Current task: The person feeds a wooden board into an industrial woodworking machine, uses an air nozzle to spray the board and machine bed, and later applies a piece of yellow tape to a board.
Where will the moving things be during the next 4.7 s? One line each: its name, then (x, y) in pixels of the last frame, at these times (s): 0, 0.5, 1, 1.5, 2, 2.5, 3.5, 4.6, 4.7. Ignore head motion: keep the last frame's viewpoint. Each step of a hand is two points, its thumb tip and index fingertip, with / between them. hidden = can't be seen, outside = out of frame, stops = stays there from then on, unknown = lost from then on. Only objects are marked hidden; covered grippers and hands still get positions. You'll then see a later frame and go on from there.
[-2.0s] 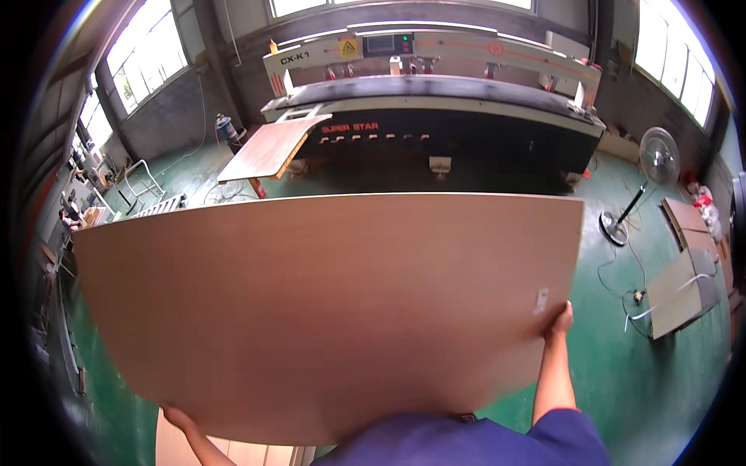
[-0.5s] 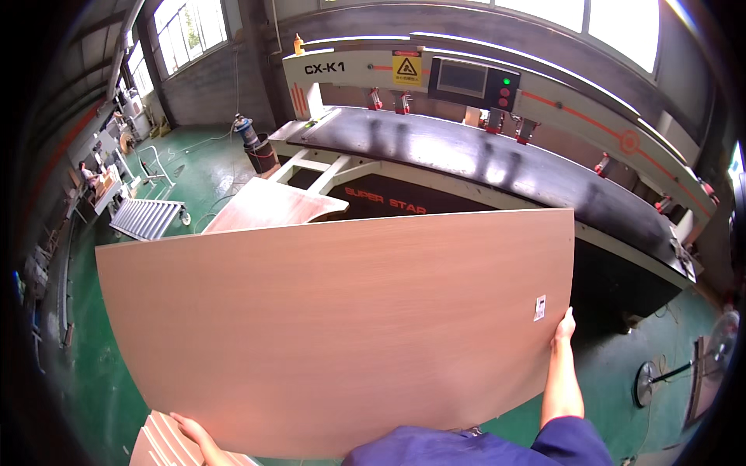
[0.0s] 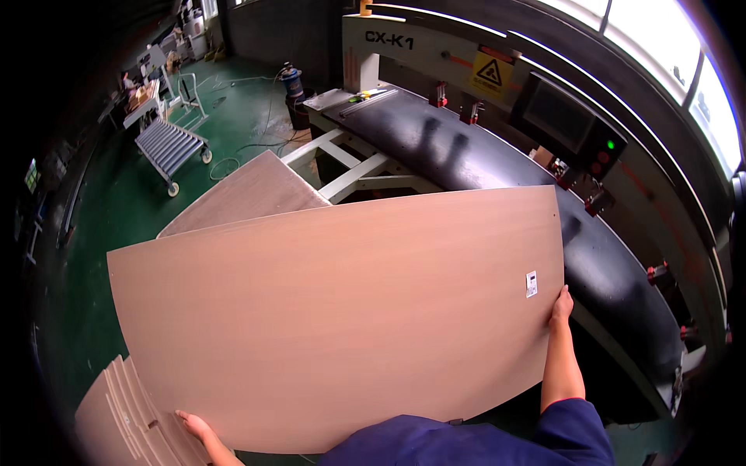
large notched wooden board: (344, 320) (376, 286) (401, 276) (406, 260) (401, 254) (383, 231) (378, 200) (378, 175) (378, 174)
left hand: (174, 409)/(181, 411) (221, 426)/(235, 436) (264, 437)/(277, 448) (275, 425)/(288, 431) (290, 405)/(295, 405) (303, 347)/(310, 348) (306, 301)/(318, 301) (292, 284)/(303, 290) (290, 285)/(300, 293)
right hand: (565, 285)/(555, 285) (537, 216)/(536, 224) (521, 193)/(521, 202) (528, 243)/(531, 239) (519, 249)/(525, 247) (498, 228)/(503, 219) (453, 224)/(461, 214) (437, 205)/(437, 204) (436, 205)/(435, 204)

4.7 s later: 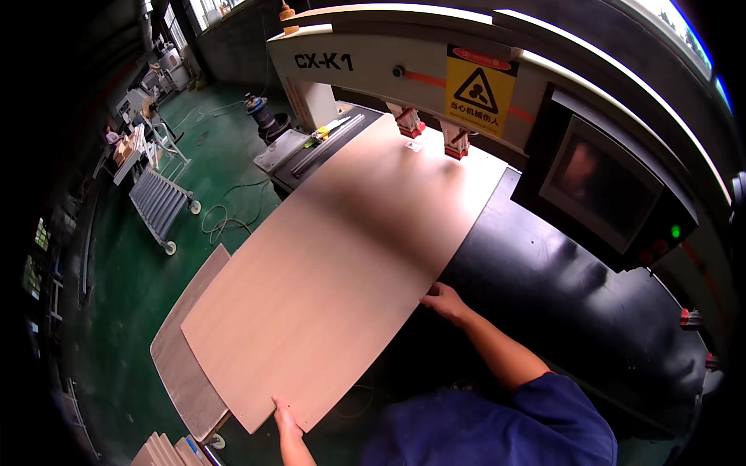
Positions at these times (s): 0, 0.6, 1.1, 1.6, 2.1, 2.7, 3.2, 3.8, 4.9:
large notched wooden board: (344, 262) (348, 264) (345, 278) (349, 273) (343, 284) (354, 260) (355, 264) (360, 269) (352, 275)
red and silver pneumatic clamp: (457, 141) (457, 141) (453, 142) (452, 136) (464, 144) (472, 151) stops
left hand: (273, 400)/(287, 397) (288, 404)/(277, 420) (291, 403)/(285, 410) (290, 398)/(283, 410) (285, 405)/(278, 420) (282, 410)/(275, 426) (288, 408)/(276, 425) (301, 413)/(286, 433) (308, 407)/(289, 426)
right hand: (419, 301)/(420, 293) (439, 285)/(441, 282) (448, 153)/(465, 143) (440, 137)/(453, 134) (454, 142)/(468, 136) (464, 222)/(480, 207) (446, 247)/(450, 228) (459, 251)/(462, 232) (454, 242)/(461, 226)

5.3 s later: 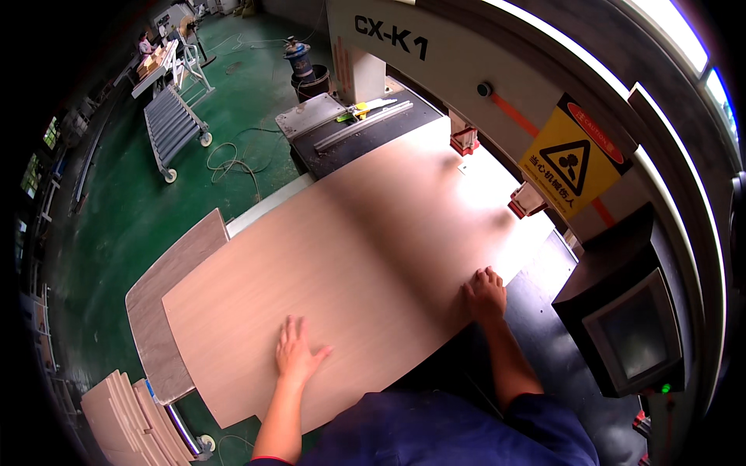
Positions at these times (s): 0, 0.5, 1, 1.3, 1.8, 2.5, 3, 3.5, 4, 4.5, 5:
large notched wooden board: (356, 277) (332, 293) (317, 296) stops
air blow gun with hose: hidden hidden outside outside outside outside outside outside outside outside (284, 454)
left hand: (330, 353)/(297, 323) (344, 345)/(315, 316) (349, 449)/(343, 448) outside outside outside outside outside outside outside (234, 418)/(226, 405)
right hand: (466, 286)/(480, 271) (473, 281)/(482, 267) (456, 299)/(460, 283) (326, 423)/(315, 416) (278, 460)/(276, 453) outside outside outside outside outside (296, 433)/(297, 438)

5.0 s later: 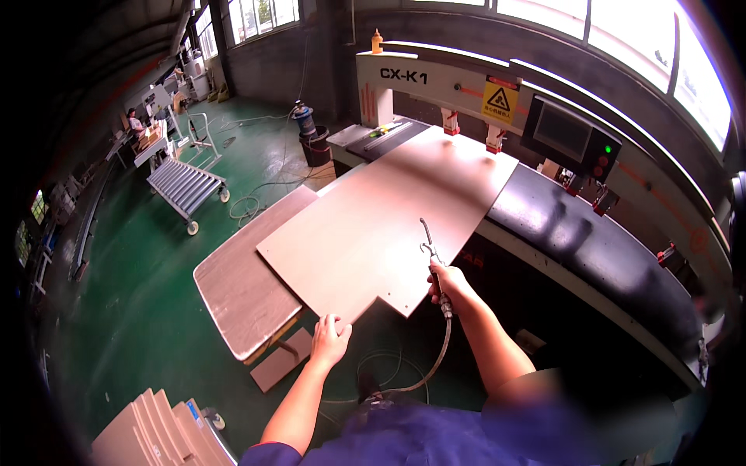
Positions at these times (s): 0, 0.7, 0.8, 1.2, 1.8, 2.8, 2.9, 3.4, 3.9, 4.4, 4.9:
air blow gun with hose: (435, 262) (517, 236) (527, 245) (585, 300) (538, 262) (471, 241) (472, 241) (480, 185) (459, 111) (458, 108) (539, 156)
left hand: (349, 328)/(337, 320) (356, 331)/(344, 298) (351, 335)/(342, 301) (330, 340)/(335, 302) (374, 285)/(370, 260) (388, 282)/(381, 257) (390, 281)/(382, 257) (396, 271)/(385, 250) (391, 274)/(381, 254) (389, 278)/(379, 257) (381, 281)/(374, 258)
right hand: (432, 261)/(429, 280) (522, 231)/(513, 244) (529, 239)/(520, 251) (588, 293)/(577, 300) (538, 262)/(527, 277) (474, 244)/(461, 260) (473, 244)/(461, 258) (481, 187)/(477, 198) (454, 113)/(450, 127) (451, 110)/(450, 123) (534, 169)/(527, 176)

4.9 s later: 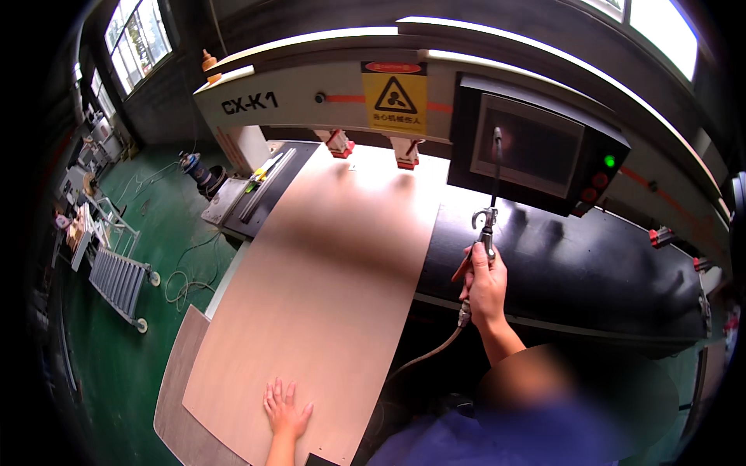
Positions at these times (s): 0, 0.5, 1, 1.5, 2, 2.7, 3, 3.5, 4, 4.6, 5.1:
air blow gun with hose: (486, 231) (536, 244) (509, 252) (519, 244) (513, 245) (517, 243) (517, 244) (516, 245) (516, 245) (395, 231) (376, 235)
right hand: (477, 243)/(466, 254) (529, 254)/(513, 262) (503, 262)/(489, 272) (512, 251)/(496, 261) (505, 254)/(492, 263) (509, 252)/(493, 262) (509, 254)/(494, 263) (507, 254)/(493, 263) (506, 254)/(494, 265) (390, 242)/(401, 258) (370, 237)/(374, 259)

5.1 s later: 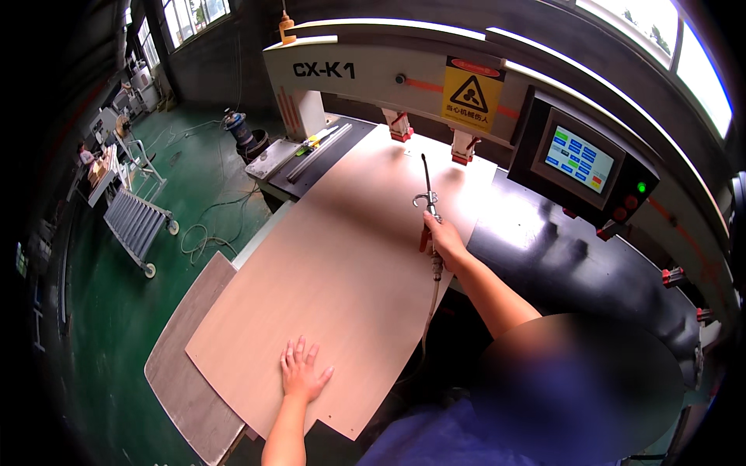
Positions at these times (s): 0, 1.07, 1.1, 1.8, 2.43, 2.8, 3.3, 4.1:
air blow gun with hose: (432, 212) (402, 123) (403, 123) (466, 275) (468, 315) (498, 319) (544, 338) (475, 343)
right hand: (426, 213)/(425, 234) (393, 120)/(396, 139) (394, 120)/(396, 139) (468, 269)/(455, 285) (469, 312)/(456, 330) (497, 317)/(483, 333) (545, 335)/(530, 345) (473, 344)/(465, 361)

